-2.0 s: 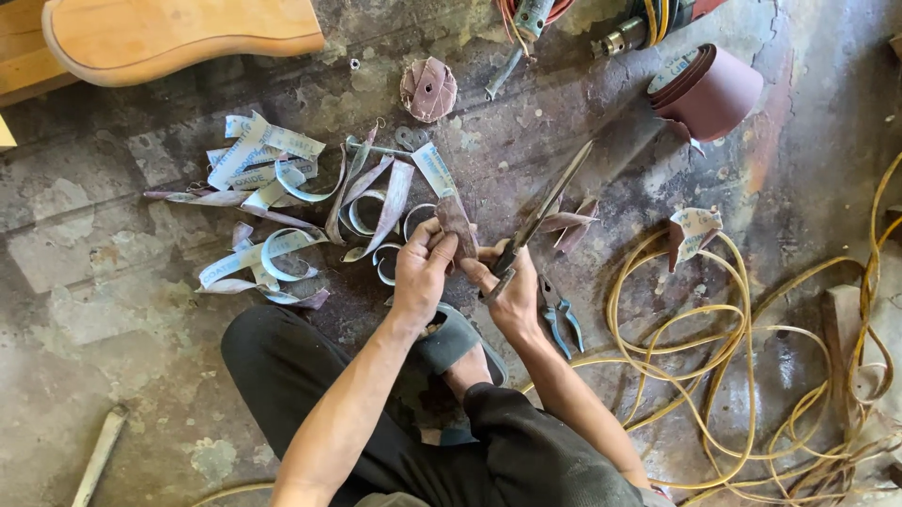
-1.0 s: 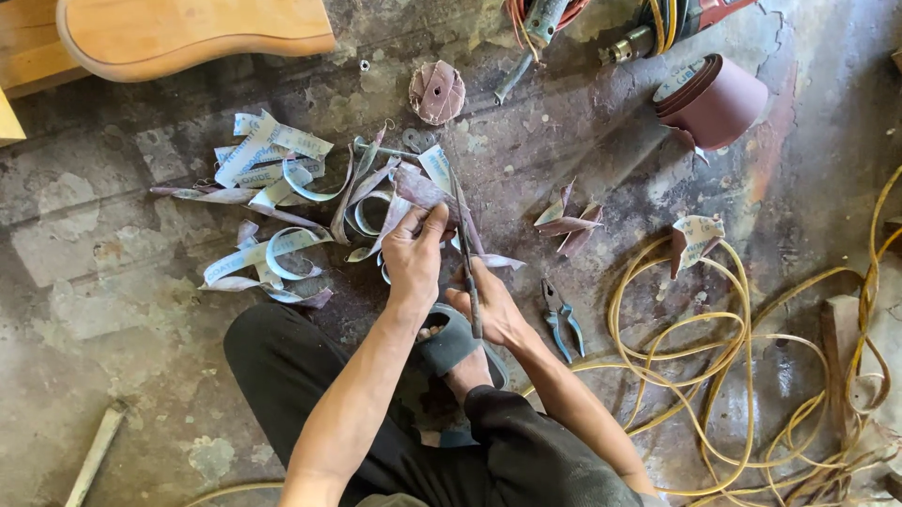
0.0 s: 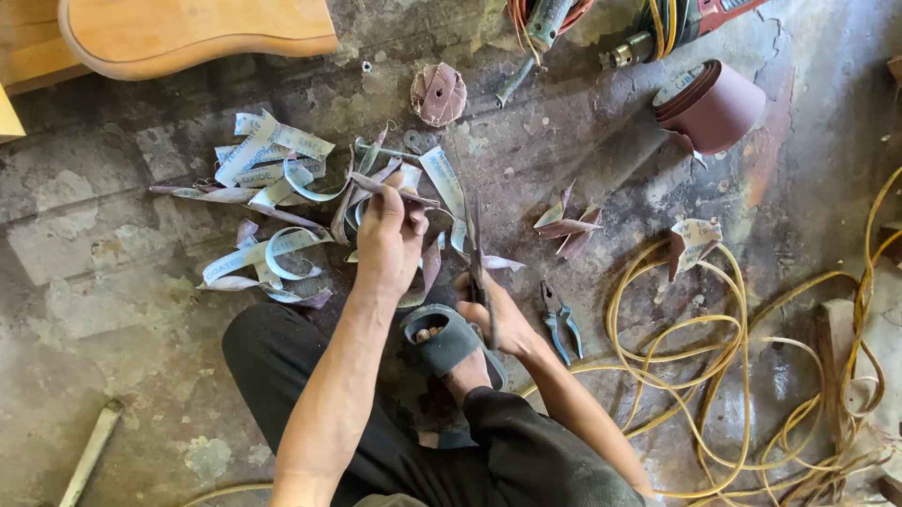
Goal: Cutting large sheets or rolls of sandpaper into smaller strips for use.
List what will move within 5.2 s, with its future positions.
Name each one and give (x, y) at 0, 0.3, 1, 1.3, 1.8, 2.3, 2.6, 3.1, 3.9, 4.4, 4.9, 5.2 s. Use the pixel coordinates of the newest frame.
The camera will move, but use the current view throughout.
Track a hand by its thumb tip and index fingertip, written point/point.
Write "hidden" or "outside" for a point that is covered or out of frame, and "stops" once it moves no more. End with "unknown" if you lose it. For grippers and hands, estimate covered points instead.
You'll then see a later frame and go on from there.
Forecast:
large metal scissors: (476, 265) (472, 268) (471, 266) (471, 264) (512, 245) (602, 240) (558, 245) (550, 241) (525, 235) (532, 230) (522, 246) (478, 257)
maroon sandpaper strip: (395, 192) (414, 205) (416, 208) (417, 209) (426, 218) (561, 196) stops
maroon sandpaper strip: (498, 262) (498, 262) (498, 262) (498, 262) (498, 262) (498, 262) (519, 240) (499, 250) (507, 267) (495, 225) (451, 199) (445, 190)
left hand: (394, 195)/(404, 186) (426, 205)/(414, 168) (439, 220)/(434, 175) (441, 221)/(434, 175) (435, 222)/(435, 200) (482, 237)/(486, 220) (487, 266)/(489, 259) (477, 248)/(478, 233) (490, 289)/(503, 254) (484, 233)/(496, 231) (462, 218)/(465, 219) (455, 204)/(459, 205)
right hand: (463, 307)/(463, 285) (458, 316)/(450, 298) (456, 311)/(464, 291) (462, 307)/(471, 298) (480, 283)/(480, 275) (555, 258)/(554, 258) (530, 256)/(529, 266) (513, 278)/(516, 282) (501, 262)/(522, 260) (487, 263)/(503, 255) (491, 271)/(492, 275) (464, 296)/(472, 287)

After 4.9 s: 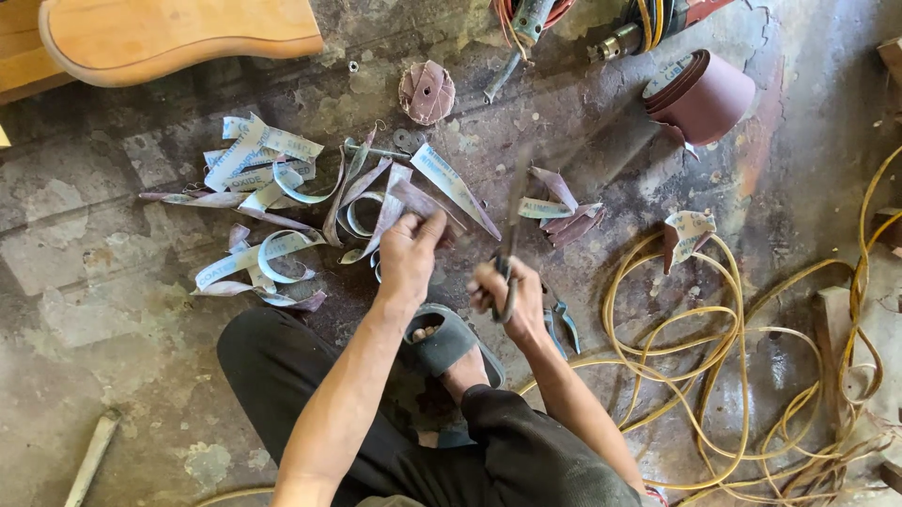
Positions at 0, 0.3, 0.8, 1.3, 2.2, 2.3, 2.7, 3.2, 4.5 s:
large metal scissors: (510, 246) (467, 258) (464, 258) (473, 268) (468, 266) (468, 266) (468, 266) (476, 269) (482, 188)
maroon sandpaper strip: (426, 206) (420, 197) (419, 199) (392, 193) (412, 215) (412, 215) (416, 218) (413, 217) (550, 182)
left hand: (449, 220)/(453, 221) (441, 206)/(445, 207) (446, 209)/(450, 215) (418, 204)/(424, 205) (443, 230)/(437, 189) (444, 230)/(437, 189) (447, 232)/(441, 192) (443, 230)/(444, 202) (461, 224)/(471, 206)
right hand: (480, 272)/(482, 276) (454, 298)/(461, 289) (455, 300)/(470, 295) (456, 304)/(457, 289) (455, 308)/(464, 298) (457, 307)/(466, 299) (458, 307)/(469, 299) (460, 304)/(466, 302) (487, 221)/(504, 216)

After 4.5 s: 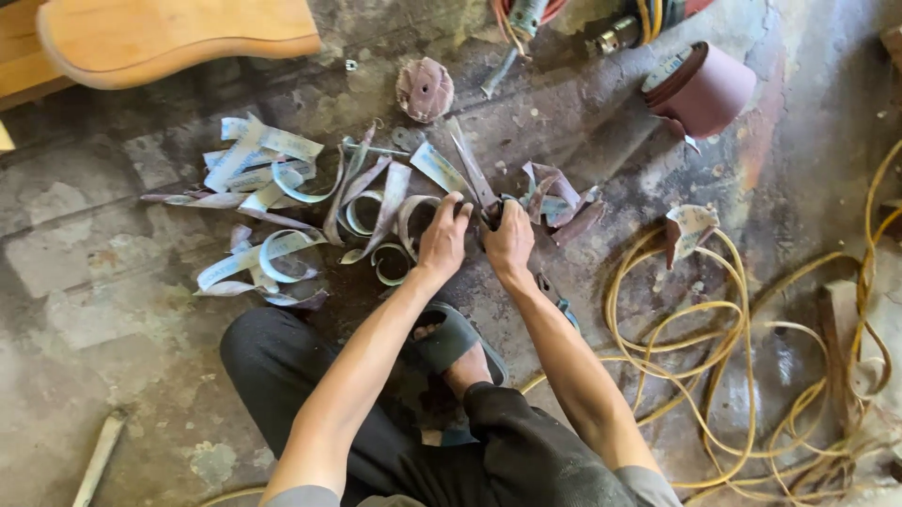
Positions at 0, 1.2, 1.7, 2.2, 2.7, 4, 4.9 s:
large metal scissors: (479, 186) (568, 209) (537, 220) (512, 217) (473, 256) (461, 258) (460, 270)
tapered sandpaper strip with blue backing: (444, 175) (479, 236) (479, 253) (483, 261) (433, 192) (422, 195) (416, 203)
left hand: (459, 223)/(468, 203) (474, 266)/(478, 246) (469, 274)/(475, 251) (474, 276)/(474, 241) (442, 218)/(439, 212) (439, 216)/(437, 218) (411, 205)/(419, 207)
right hand: (485, 219)/(502, 213) (501, 233)/(527, 227) (491, 237)/(522, 225) (490, 235)/(531, 223) (458, 276)/(464, 273) (449, 296)/(458, 280) (448, 298)/(455, 282)

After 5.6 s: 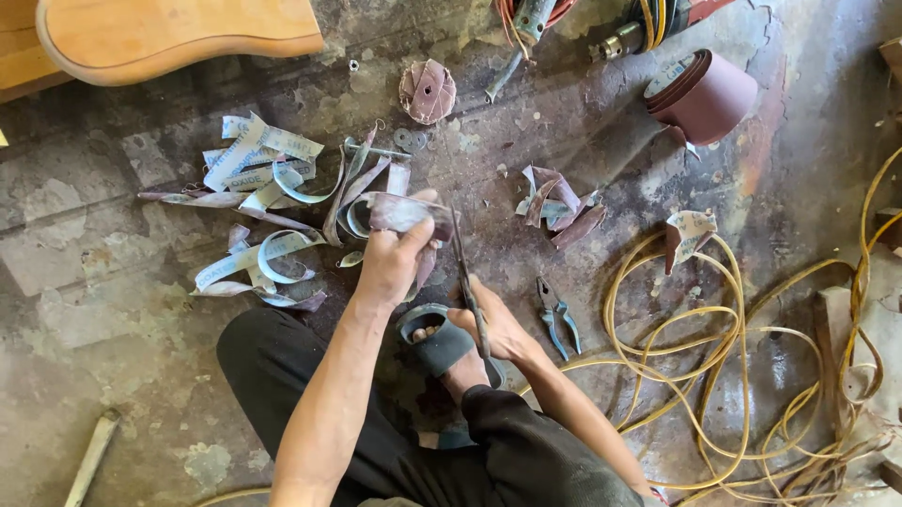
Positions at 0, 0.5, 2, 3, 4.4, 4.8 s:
large metal scissors: (468, 282) (469, 274) (519, 241) (564, 239) (497, 228) (517, 224)
tapered sandpaper strip with blue backing: (409, 215) (419, 218) (450, 234) (505, 220) stops
dark maroon sandpaper strip: (424, 268) hidden hidden (437, 255) (478, 271) (478, 264)
left hand: (426, 221)/(429, 193) (442, 226)/(439, 193) (457, 247)/(464, 232) (450, 270)/(430, 253) (468, 257)/(476, 245) (472, 262)/(476, 239)
right hand: (454, 317)/(457, 298) (456, 309)/(463, 289) (482, 262)/(483, 270) (526, 258)/(521, 264) (470, 257)/(492, 251) (483, 251)/(503, 252)

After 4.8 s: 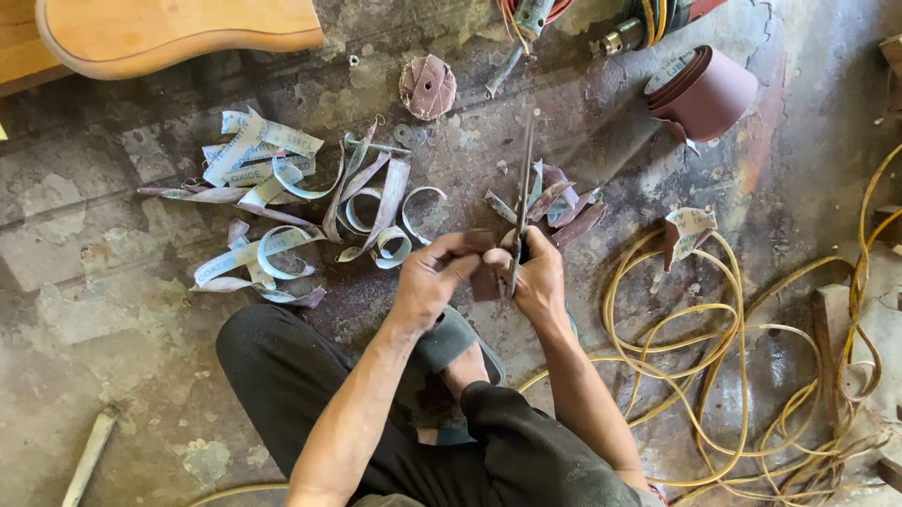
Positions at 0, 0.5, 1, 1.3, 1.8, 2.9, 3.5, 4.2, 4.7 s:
large metal scissors: (520, 223) (538, 226) (482, 267) (473, 262) (472, 262) (470, 271) (471, 269) (569, 248) (513, 224)
dark maroon sandpaper strip: (482, 263) (471, 223) (430, 199) (432, 202) (433, 201) (419, 220) (421, 219) (514, 228) (514, 228)
pale worn sandpaper strip: (392, 197) (392, 197) (392, 197) (392, 197) (392, 197) (392, 197) (392, 197) (392, 197) (376, 185)
left hand: (475, 261)/(479, 238) (480, 250)/(481, 239) (449, 216)/(455, 216) (452, 219)/(458, 222) (452, 221)/(456, 221) (442, 227)/(439, 193) (448, 230)/(441, 191) (490, 251)/(476, 234) (389, 219)/(384, 213)
right hand: (486, 250)/(506, 250) (488, 264)/(504, 254) (462, 291)/(466, 283) (456, 298)/(466, 285) (464, 295)/(473, 292) (456, 307)/(457, 284) (465, 302)/(474, 299) (526, 269)/(521, 261) (473, 257)/(472, 260)

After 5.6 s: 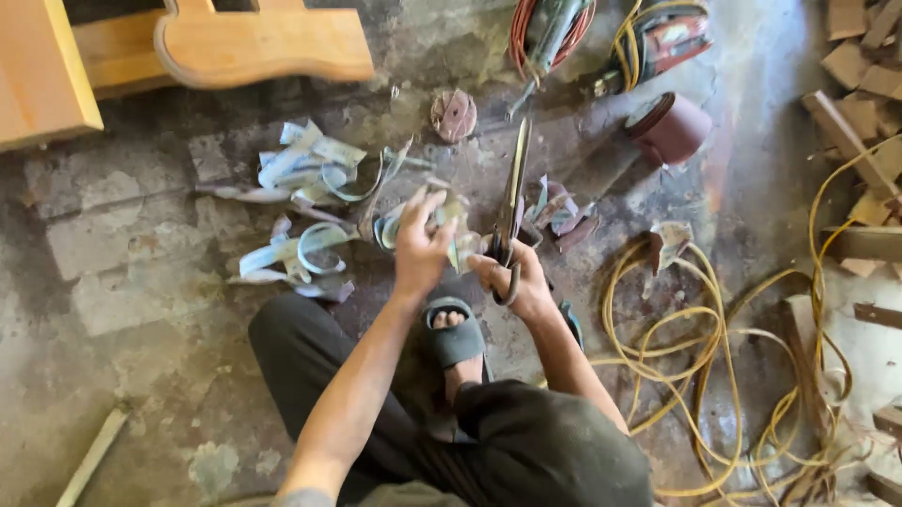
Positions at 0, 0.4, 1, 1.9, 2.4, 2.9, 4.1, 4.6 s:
large metal scissors: (510, 223) (502, 210) (474, 193) (519, 206) (459, 255) (458, 258) (456, 274) (458, 272)
pale worn sandpaper strip: (451, 225) (471, 217) (450, 191) (450, 180) (454, 168) (449, 170) (427, 182) (431, 187)
left hand: (450, 221)/(441, 199) (454, 240)/(470, 212) (431, 241)/(425, 204) (455, 217)/(457, 229) (444, 209)/(439, 223) (447, 212)/(441, 228) (415, 212)/(414, 185) (431, 225)/(431, 196)
right hand: (473, 260)/(477, 262) (471, 243)/(477, 239) (441, 224)/(457, 213) (479, 239)/(488, 240) (445, 291)/(447, 275) (446, 295)/(454, 284) (446, 312)/(440, 287) (447, 310)/(443, 286)

